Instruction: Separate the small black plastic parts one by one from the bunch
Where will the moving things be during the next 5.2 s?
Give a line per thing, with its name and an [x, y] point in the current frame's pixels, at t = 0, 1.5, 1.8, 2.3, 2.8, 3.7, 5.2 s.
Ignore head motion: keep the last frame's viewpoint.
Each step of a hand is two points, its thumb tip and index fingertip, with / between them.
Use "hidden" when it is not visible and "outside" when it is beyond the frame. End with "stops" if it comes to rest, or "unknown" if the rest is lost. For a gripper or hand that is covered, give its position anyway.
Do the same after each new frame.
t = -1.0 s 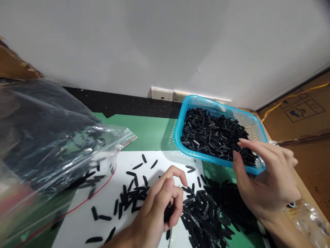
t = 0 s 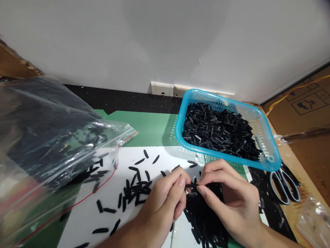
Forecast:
left hand: [186, 173]/[188, 195] [189, 171]/[181, 200] [191, 175]/[177, 201] [191, 178]/[178, 207] [191, 179]/[178, 208] [191, 182]/[190, 207] [192, 185]/[182, 211]
right hand: [199, 186]/[199, 188] [196, 182]/[194, 184] [203, 192]/[193, 193] [215, 207]/[194, 196] [206, 211]/[189, 199] [211, 192]/[198, 190] [203, 191]/[199, 184]

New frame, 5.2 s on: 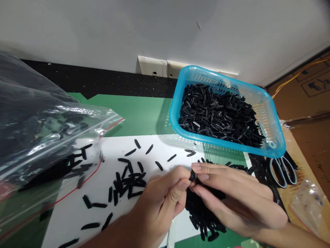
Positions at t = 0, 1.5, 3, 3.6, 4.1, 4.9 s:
bunch of small black plastic parts: hidden [163, 191] [163, 191] [167, 200] [165, 196] [163, 190]
small black plastic part: [193, 177] [193, 171] [192, 170] hidden hidden hidden
left hand: [188, 179]/[177, 206] [186, 172]/[194, 189] [184, 168]/[192, 187] [165, 158]/[180, 151] [187, 172]/[191, 160] [185, 168]/[179, 187]
right hand: [200, 184]/[196, 180] [195, 175]/[194, 168] [196, 171]/[193, 172] [202, 183]/[206, 196] [176, 198]/[181, 210] [191, 178]/[189, 173]

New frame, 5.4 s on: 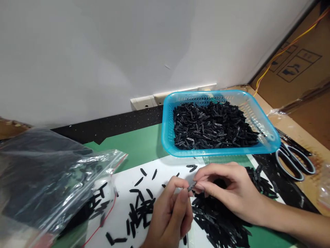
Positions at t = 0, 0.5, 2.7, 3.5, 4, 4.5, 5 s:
right hand: [195, 185]/[192, 188] [196, 188]/[197, 192] [189, 220]/[192, 222] [196, 192]/[194, 192] [195, 191]/[194, 192] [196, 189]/[198, 195] [195, 187]/[203, 200]

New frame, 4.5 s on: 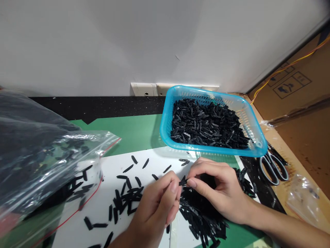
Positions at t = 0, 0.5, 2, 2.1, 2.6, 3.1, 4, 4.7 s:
bunch of small black plastic parts: hidden hidden [168, 213] [168, 214] hidden hidden hidden [160, 202]
left hand: [177, 177]/[173, 206] [182, 177]/[169, 209] [161, 182]/[186, 176] [165, 180]/[185, 177] [176, 180]/[180, 200] [175, 178]/[178, 201] [175, 179]/[175, 197] [178, 180]/[178, 192]
right hand: [186, 181]/[188, 187] [186, 179]/[192, 192] [171, 229]/[169, 222] [173, 223]/[172, 222] [185, 184]/[188, 190] [186, 181]/[187, 186] [186, 182]/[185, 183] [185, 182]/[185, 181]

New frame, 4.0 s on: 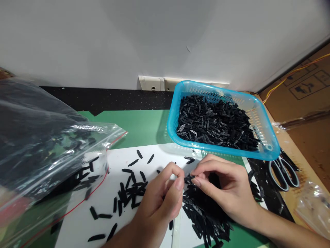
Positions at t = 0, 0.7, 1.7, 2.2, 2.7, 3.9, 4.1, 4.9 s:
small black plastic part: hidden hidden hidden [191, 183] [190, 178] [189, 174] [188, 175] [189, 178]
left hand: [180, 176]/[180, 194] [183, 177]/[182, 190] [166, 182]/[187, 169] [185, 176]/[184, 197] [183, 177]/[183, 193] [182, 171]/[184, 179] [182, 170]/[186, 185] [184, 172]/[185, 191]
right hand: [191, 180]/[191, 180] [190, 180]/[191, 178] [180, 225]/[168, 224] [193, 184]/[195, 185] [193, 180]/[193, 178] [193, 175]/[191, 175] [193, 175]/[191, 176] [193, 179]/[191, 178]

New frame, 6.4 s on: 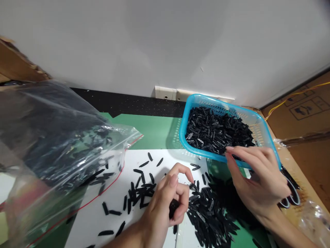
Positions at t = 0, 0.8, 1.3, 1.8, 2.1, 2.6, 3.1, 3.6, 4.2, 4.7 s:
bunch of small black plastic parts: [173, 207] [175, 202] [176, 199] stops
left hand: [178, 168]/[191, 186] [192, 180]/[195, 187] [194, 177]/[191, 199] [194, 176]/[187, 199] [194, 176]/[189, 199] [193, 177]/[188, 199] [194, 177]/[191, 194] [193, 175]/[190, 196] [193, 176]/[190, 194] [193, 175]/[193, 191]
right hand: [231, 157]/[227, 154] [185, 213]/[182, 212] [199, 188]/[204, 189] [200, 185]/[196, 185] [199, 179]/[197, 186] [203, 176]/[198, 181] [199, 180]/[197, 181] stops

